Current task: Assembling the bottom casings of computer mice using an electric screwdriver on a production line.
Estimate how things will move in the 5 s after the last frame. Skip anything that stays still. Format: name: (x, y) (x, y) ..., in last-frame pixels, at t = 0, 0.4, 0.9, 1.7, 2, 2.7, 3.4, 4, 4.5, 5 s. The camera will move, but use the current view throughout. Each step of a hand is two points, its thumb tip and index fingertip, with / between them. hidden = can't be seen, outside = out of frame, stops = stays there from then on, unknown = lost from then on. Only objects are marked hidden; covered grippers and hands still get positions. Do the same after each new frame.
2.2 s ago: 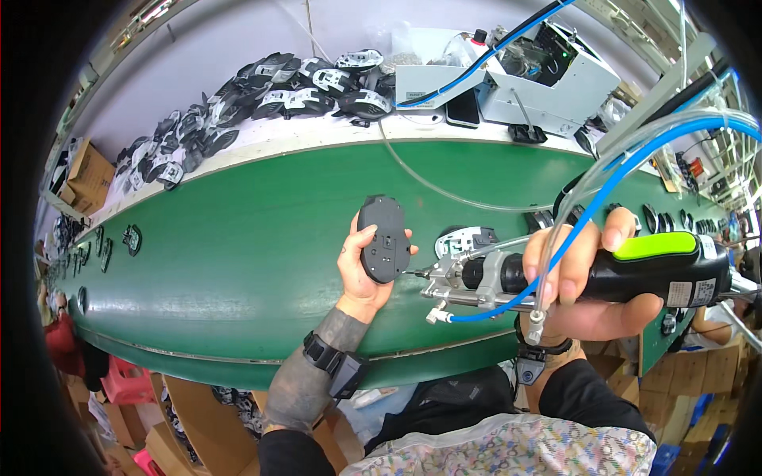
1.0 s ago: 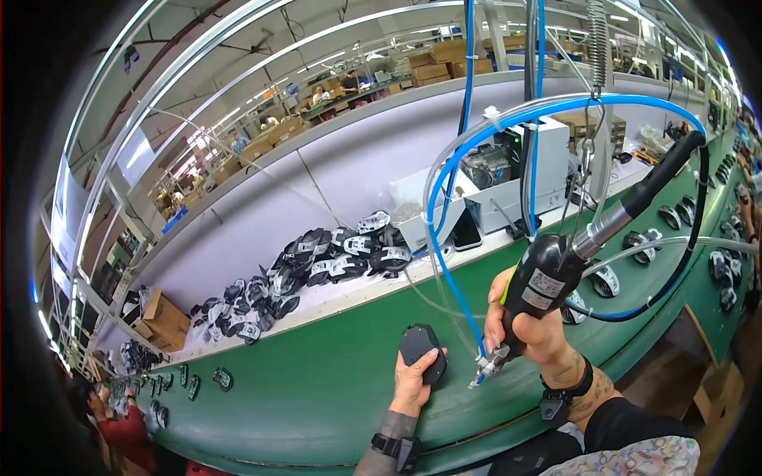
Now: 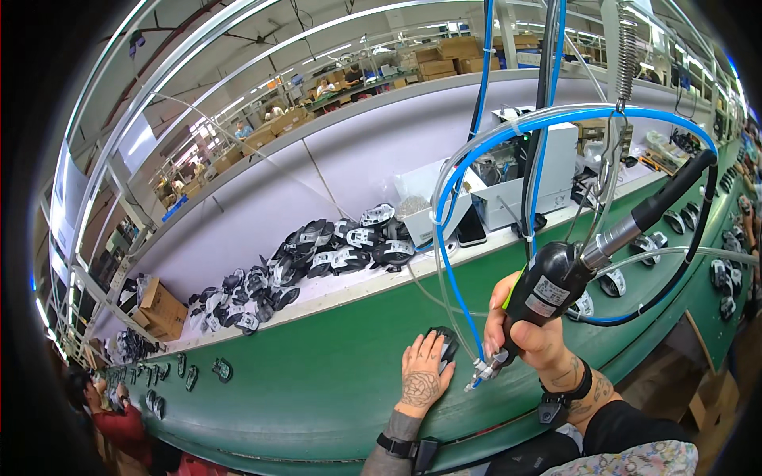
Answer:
black and green electric screwdriver: (544, 292) (537, 299) (533, 299) (545, 281) (573, 275) (574, 293) (582, 279) stops
black and white computer mouse: (442, 347) (442, 347) (447, 346) (461, 339) (466, 340) (462, 345) (486, 336) stops
left hand: (451, 365)/(440, 337) (454, 364)/(440, 336) (454, 364)/(444, 340) (463, 360)/(445, 331) (469, 363)/(449, 334) (466, 369)/(451, 335) (472, 367)/(448, 339) (474, 368)/(452, 340) stops
right hand: (508, 333)/(494, 298) (503, 341)/(490, 307) (498, 341)/(486, 307) (515, 302)/(513, 268) (532, 324)/(545, 267) (493, 368)/(528, 310) (505, 357)/(539, 298) (506, 358)/(536, 298) stops

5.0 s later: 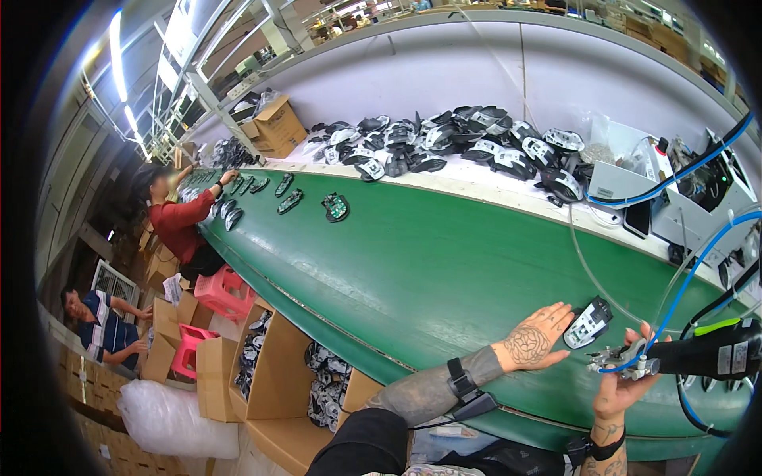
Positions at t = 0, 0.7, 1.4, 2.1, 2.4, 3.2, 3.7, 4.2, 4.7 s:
black and green electric screwdriver: (710, 355) (708, 353) (684, 359) stops
right hand: (611, 369)/(663, 336) (612, 368)/(665, 338) (595, 374)/(646, 337) (596, 372)/(643, 337) stops

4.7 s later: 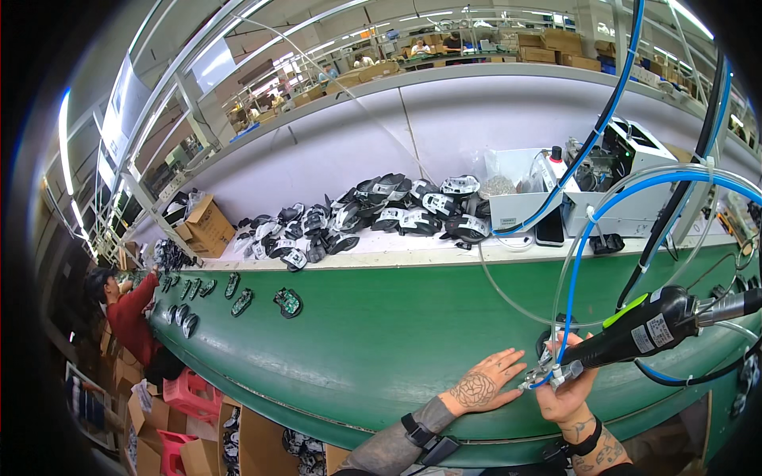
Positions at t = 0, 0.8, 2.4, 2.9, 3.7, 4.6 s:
black and green electric screwdriver: (630, 334) (630, 334) (664, 346) (651, 358) (624, 332) (625, 326)
black and white mouse top shell: (419, 223) (419, 223) (419, 223) (432, 219) (425, 241) (428, 251)

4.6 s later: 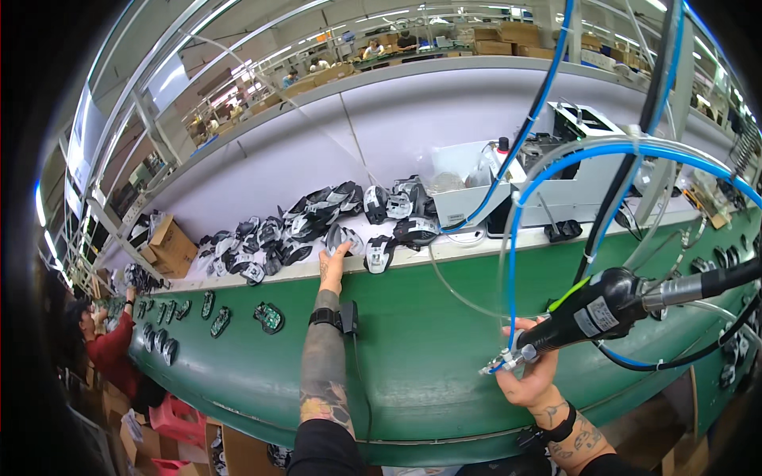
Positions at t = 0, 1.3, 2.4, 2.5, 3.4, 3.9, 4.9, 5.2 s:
black and green electric screwdriver: (583, 317) (575, 318) (602, 273) (606, 273) (594, 303) stops
black mouse base with circuit board: (269, 317) (293, 322) (398, 353) (408, 352) (439, 360) (439, 362) (423, 358) (420, 360)
black and white mouse top shell: (337, 239) (296, 313) (385, 379) (389, 384) (423, 360) (428, 361) (413, 357) (412, 358)
left hand: (351, 243)/(331, 247) (306, 315)/(285, 297) (404, 332)/(407, 317) (413, 325)/(422, 315) (441, 346)/(456, 320) (442, 349)/(460, 321) (430, 345)/(447, 315) (427, 348)/(447, 316)
right hand: (499, 369)/(523, 327) (504, 374)/(526, 331) (546, 341)/(553, 294) (552, 338)/(562, 289) (587, 297)/(573, 259) (590, 300)/(575, 265) (584, 295)/(574, 262) (582, 298)/(572, 267)

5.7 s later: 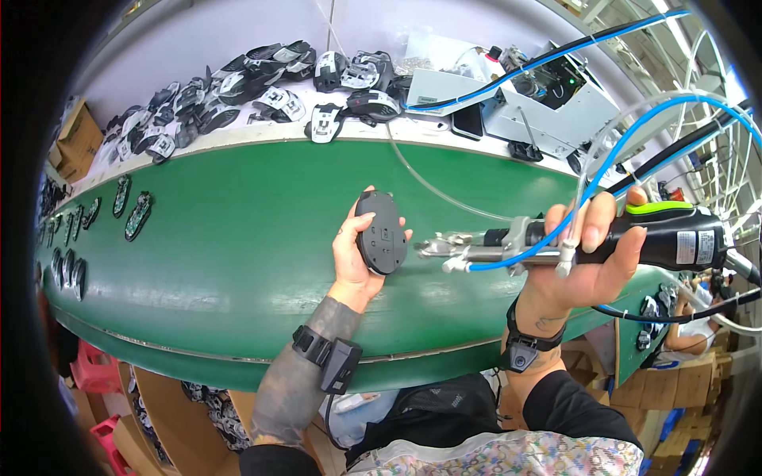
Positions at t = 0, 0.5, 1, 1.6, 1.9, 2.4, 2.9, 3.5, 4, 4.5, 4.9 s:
black and green electric screwdriver: (643, 237) (630, 244) (629, 242) (627, 263) (622, 272) (610, 191) (583, 161) (598, 181) (601, 190) (605, 196) (609, 202)
black mouse base with circuit board: (380, 232) (372, 235) (368, 237) (391, 239) (386, 245) (426, 237) (510, 289) stops
black mouse base with circuit board: (138, 215) (138, 215) (138, 215) (138, 215) (138, 215) (138, 215) (138, 215) (138, 215) (138, 215) (138, 215) (154, 208)
black and white mouse top shell: (377, 230) (369, 232) (366, 235) (387, 237) (383, 243) (426, 229) (510, 283) stops
black and white mouse top shell: (325, 123) (325, 123) (325, 123) (325, 123) (325, 123) (325, 123) (325, 123) (330, 119) (289, 141) (157, 204) (166, 198)
left hand: (368, 216)/(376, 189) (364, 220)/(373, 185) (360, 221)/(367, 191) (383, 224)/(391, 195) (379, 231)/(386, 198) (384, 243)/(378, 208) (370, 226)/(366, 204) (340, 139)/(326, 112) (300, 153)/(279, 120) (164, 220)/(151, 192) (175, 214)/(164, 187)
right hand: (649, 241)/(637, 183) (630, 248)/(617, 199) (632, 256)/(618, 169) (641, 276)/(624, 203) (630, 290)/(613, 233) (559, 191)/(565, 159) (553, 192)/(560, 145) (569, 185)/(567, 157) (560, 185)/(566, 160) (572, 187)/(578, 162) (570, 195)/(577, 169)

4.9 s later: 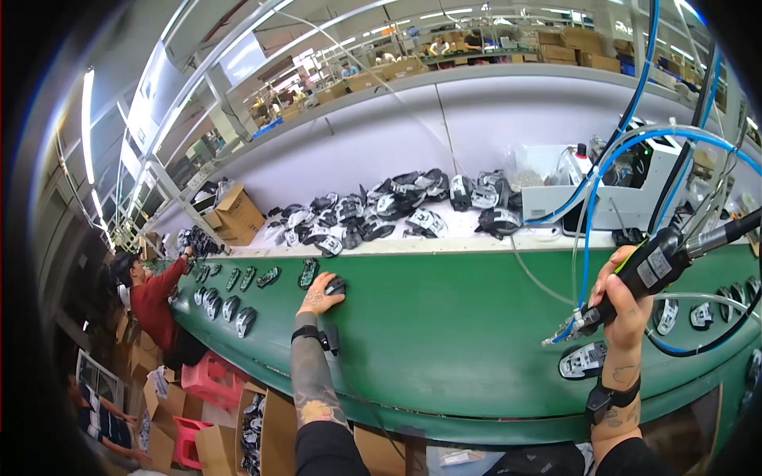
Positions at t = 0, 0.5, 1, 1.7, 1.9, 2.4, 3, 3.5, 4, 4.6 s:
black and green electric screwdriver: (643, 274) (636, 272) (630, 266) (675, 287) (671, 292) (670, 294) (674, 291) (672, 299) (672, 302) (638, 311)
black mouse base with circuit board: (333, 290) (344, 299) (466, 316) (527, 332) (524, 334) (525, 340) (515, 324) (517, 331) (511, 328) (498, 318)
black and white mouse top shell: (335, 284) (341, 294) (448, 313) (523, 335) (521, 336) (523, 340) (512, 328) (514, 334) (509, 329) (497, 318)
left hand: (341, 298)/(332, 276) (350, 305)/(337, 284) (438, 300)/(456, 298) (520, 333)/(527, 310) (519, 334)/(528, 311) (524, 337)/(534, 314) (502, 315)/(517, 300) (504, 324)/(519, 306) (500, 313)/(512, 297) (483, 302)/(499, 288)
right hand: (610, 278)/(615, 256) (605, 279)/(611, 256) (591, 274)/(603, 257) (680, 290)/(662, 263) (678, 297)/(661, 267) (671, 297)/(656, 273) (678, 295)/(664, 267) (677, 304)/(663, 273) (688, 307)/(669, 267) (661, 320)/(631, 279)

